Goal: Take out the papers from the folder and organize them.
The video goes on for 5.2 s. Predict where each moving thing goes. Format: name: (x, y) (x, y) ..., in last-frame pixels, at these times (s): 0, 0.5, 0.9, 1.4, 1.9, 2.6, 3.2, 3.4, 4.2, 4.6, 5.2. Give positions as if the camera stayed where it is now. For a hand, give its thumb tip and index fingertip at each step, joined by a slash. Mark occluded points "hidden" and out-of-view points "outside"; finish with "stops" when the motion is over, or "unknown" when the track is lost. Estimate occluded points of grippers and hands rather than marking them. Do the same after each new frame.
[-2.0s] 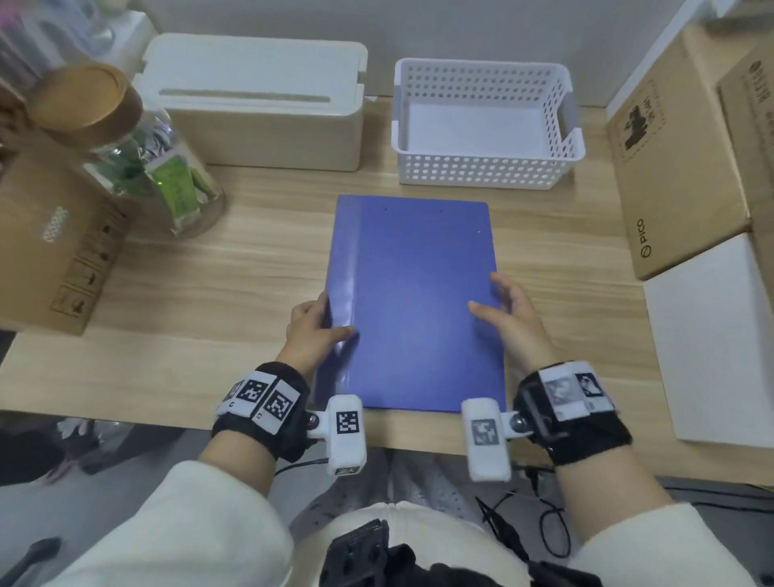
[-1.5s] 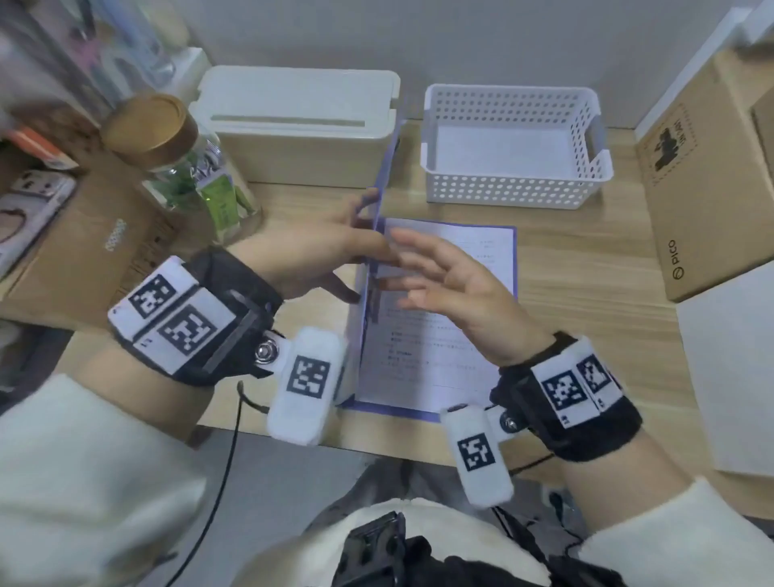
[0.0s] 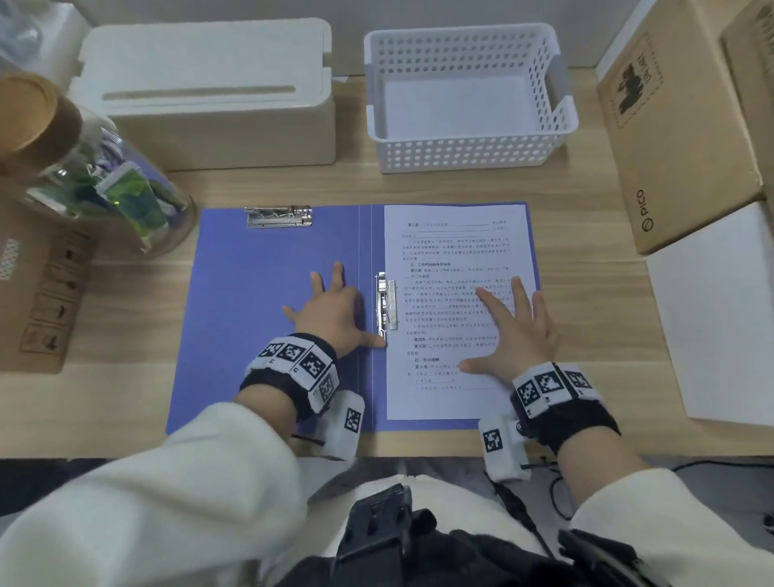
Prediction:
printed sheet with headings and paragraphs: (457, 311) (457, 311) (458, 311) (464, 305) (507, 277) (438, 244) (447, 245) (455, 258) (525, 267) (406, 238) (488, 250)
printed sheet with short text and signature lines: hidden hidden hidden hidden hidden hidden (324, 255) (311, 262) (312, 301) (268, 275) (268, 275)
left hand: (385, 349)/(355, 327) (355, 265)/(363, 262) (385, 335)/(391, 356) (422, 346)/(422, 341) (449, 334)/(459, 316) (377, 319)/(380, 296) (341, 317)/(345, 303) (305, 318)/(306, 302) (258, 338)/(256, 324) (319, 285)/(337, 300) (312, 319)/(310, 319)
right hand: (458, 366)/(479, 288) (457, 366)/(478, 288) (458, 365)/(478, 287) (505, 318)/(527, 286) (589, 327)/(605, 313) (531, 300)/(542, 299) (504, 309)/(512, 308) (512, 316)/(507, 316) (602, 322)/(602, 313) (495, 290)/(493, 286) (533, 307)/(538, 309)

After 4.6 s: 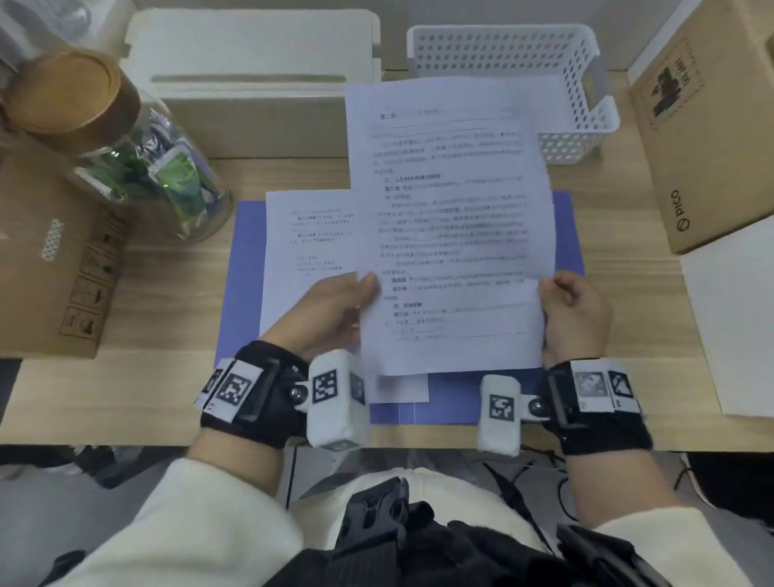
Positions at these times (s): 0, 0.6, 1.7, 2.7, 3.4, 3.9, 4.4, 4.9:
printed sheet with headings and paragraphs: (452, 230) (528, 245) (519, 242) (537, 205) (537, 297) (549, 278) (568, 275) (639, 227)
densely printed sheet with bold clauses: hidden (384, 265) (400, 234) hidden hidden hidden hidden hidden
printed sheet with short text and signature lines: (312, 260) (312, 260) (312, 260) (312, 260) (348, 295) (356, 289) (312, 277) (268, 231)
left hand: (374, 273)/(391, 288) (357, 308)/(354, 309) (393, 299)/(402, 294) (436, 276)/(460, 270) (323, 330)/(267, 307) (307, 325)/(279, 309) (243, 299)/(239, 299) (195, 293)/(199, 283)
right hand: (541, 283)/(543, 278) (578, 301)/(585, 303) (590, 298)/(601, 298) (608, 286)/(632, 278) (607, 332)/(615, 310) (620, 325)/(626, 307) (630, 334)/(636, 314) (649, 328)/(655, 301)

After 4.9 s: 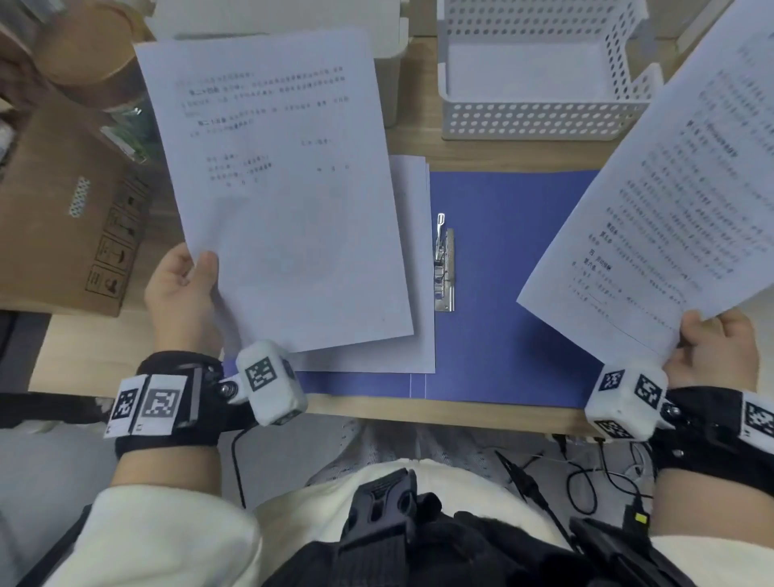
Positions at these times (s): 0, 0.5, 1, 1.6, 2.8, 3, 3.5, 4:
printed sheet with headings and paragraphs: (677, 206) (690, 190) (704, 196) (682, 207) (675, 134) (671, 138) (657, 146) (624, 166)
printed sheet with short text and signature lines: (284, 194) (471, 235) (522, 274) stops
short titled form with ruled blanks: (417, 266) (417, 266) (417, 266) (417, 266) (295, 235) (284, 199) (404, 239) (393, 242)
printed sheet with fill-in lines and paragraphs: hidden hidden hidden hidden (394, 247) (394, 247) (394, 247) (297, 267)
left hand: (211, 254)/(215, 244) (377, 260)/(380, 253) (394, 271)/(395, 269) (327, 306)/(271, 294) (267, 271)/(281, 268) (223, 246)/(247, 259) (356, 274)/(343, 256) (306, 314)/(275, 300)
right hand: (679, 315)/(689, 286) (672, 301)/(686, 281) (697, 308)/(710, 284) (665, 299)/(684, 272) (617, 264)/(635, 246) (621, 263)/(643, 242) (606, 276)/(617, 247) (605, 284)/(622, 258)

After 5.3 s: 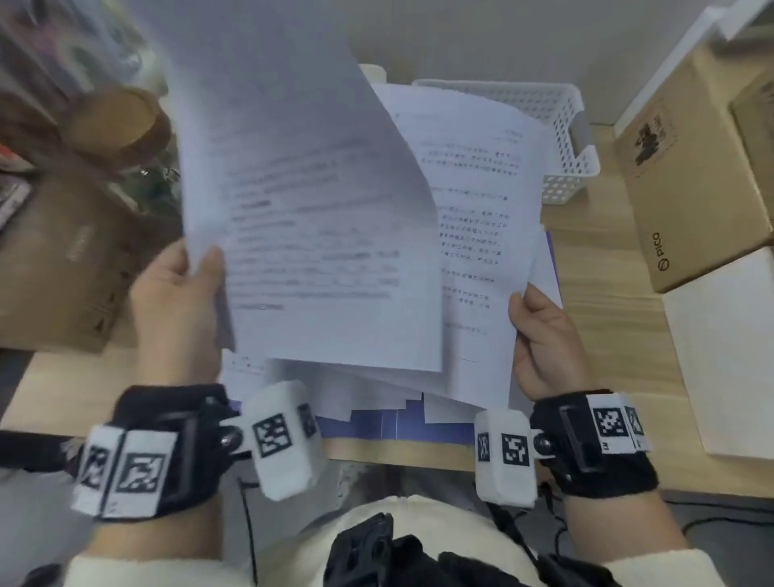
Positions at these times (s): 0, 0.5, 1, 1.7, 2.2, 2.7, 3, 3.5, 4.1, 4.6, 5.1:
printed sheet with headings and paragraphs: (484, 242) (443, 237) (452, 242) (476, 414) (520, 361) (487, 353) (460, 364) (443, 336) (472, 352) hidden hidden
short titled form with ruled blanks: (369, 289) (369, 289) (369, 289) (369, 289) (369, 289) (355, 297) (332, 267) hidden hidden (492, 327) (438, 293)
printed sheet with fill-in lines and paragraphs: (308, 200) (262, 163) (279, 171) (432, 253) (542, 235) (512, 231) (470, 215) (461, 193) (542, 191) (712, 223) (681, 229)
densely printed text sheet: hidden hidden hidden (256, 295) (255, 303) (243, 295) (250, 242) (237, 218) (397, 151) hidden hidden
left hand: (213, 245)/(229, 242) (236, 264)/(256, 256) (246, 255)/(263, 247) (359, 325)/(358, 290) (254, 361)/(208, 347) (220, 333)/(216, 334) (210, 296)/(216, 272) (162, 286)/(160, 251) (389, 263)/(399, 229) (446, 347)/(425, 361) (385, 303)/(378, 306)
right hand: (515, 297)/(491, 276) (542, 306)/(515, 272) (537, 308)/(516, 277) (518, 326)/(496, 293) (616, 338)/(591, 312) (531, 318)/(526, 294) (498, 302)/(498, 272) (483, 278)/(490, 243) (563, 292)/(576, 257) (720, 339)/(707, 320) (717, 324)/(706, 298)

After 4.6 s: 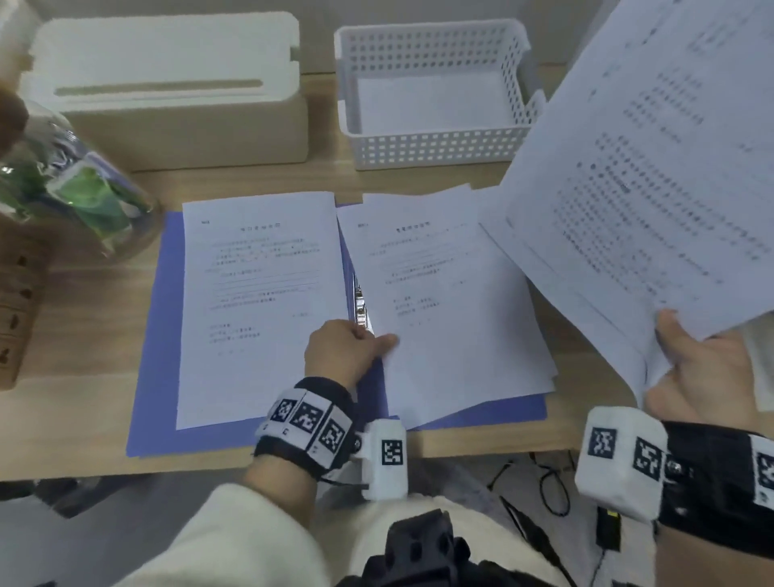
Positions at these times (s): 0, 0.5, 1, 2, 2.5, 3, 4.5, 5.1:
short titled form with ruled blanks: (450, 303) (389, 274) (234, 271) (266, 285) (266, 285) (282, 298) (414, 265) (449, 276)
printed sheet with fill-in lines and paragraphs: (665, 169) (634, 179) (629, 188) (471, 280) (480, 224) (465, 207) (583, 238) (441, 212)
left hand: (398, 333)/(377, 351) (324, 294)/(314, 300) (152, 311)/(139, 300) (360, 327)/(359, 342) (344, 319)/(346, 281) (247, 344)/(191, 328) (379, 311)/(385, 303) (193, 321)/(198, 319)
right hand: (674, 302)/(664, 276) (672, 284)/(662, 252) (675, 277)/(648, 254) (512, 342)/(510, 321) (499, 325)/(487, 301) (497, 291)/(501, 294) (638, 337)/(601, 315) (463, 281)/(464, 253)

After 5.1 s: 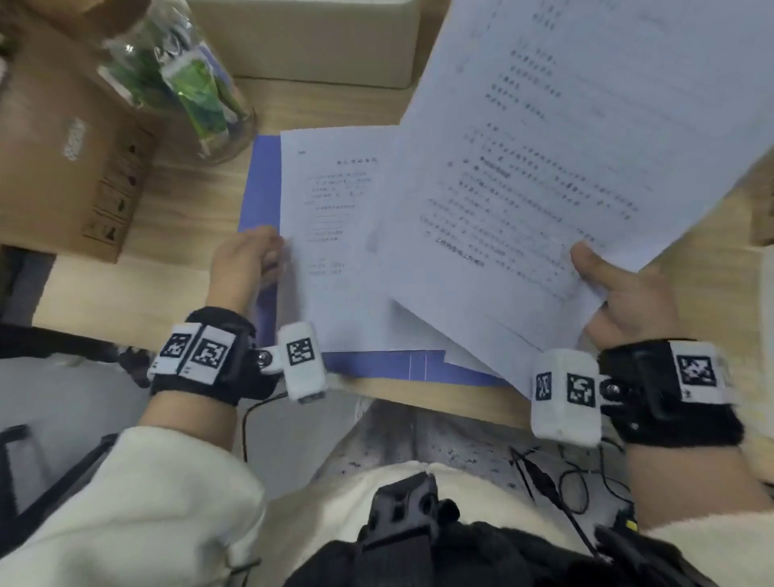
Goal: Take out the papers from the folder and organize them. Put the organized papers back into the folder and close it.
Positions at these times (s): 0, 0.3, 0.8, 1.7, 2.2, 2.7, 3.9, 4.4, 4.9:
short titled form with ruled blanks: (543, 238) (562, 247) (562, 247) hidden hidden hidden hidden hidden hidden
printed sheet with fill-in lines and paragraphs: (562, 157) (373, 220) (361, 228) (565, 263) (606, 203) (594, 203) (605, 234) (604, 269) (640, 295)
left hand: (273, 234)/(278, 233) (245, 228)/(261, 247) (307, 248)/(305, 237) (480, 279)/(469, 270) (506, 247)/(511, 226) (520, 199)/(522, 141) (542, 227)/(496, 134) (551, 235)/(524, 146) (530, 282)/(541, 253)
right hand: (571, 241)/(572, 212) (414, 249)/(413, 230) (410, 249)/(419, 230) (606, 307)/(616, 291) (638, 280)/(662, 251) (709, 230)/(726, 176) (715, 254)/outside (761, 285)/(752, 269) (748, 369)/outside

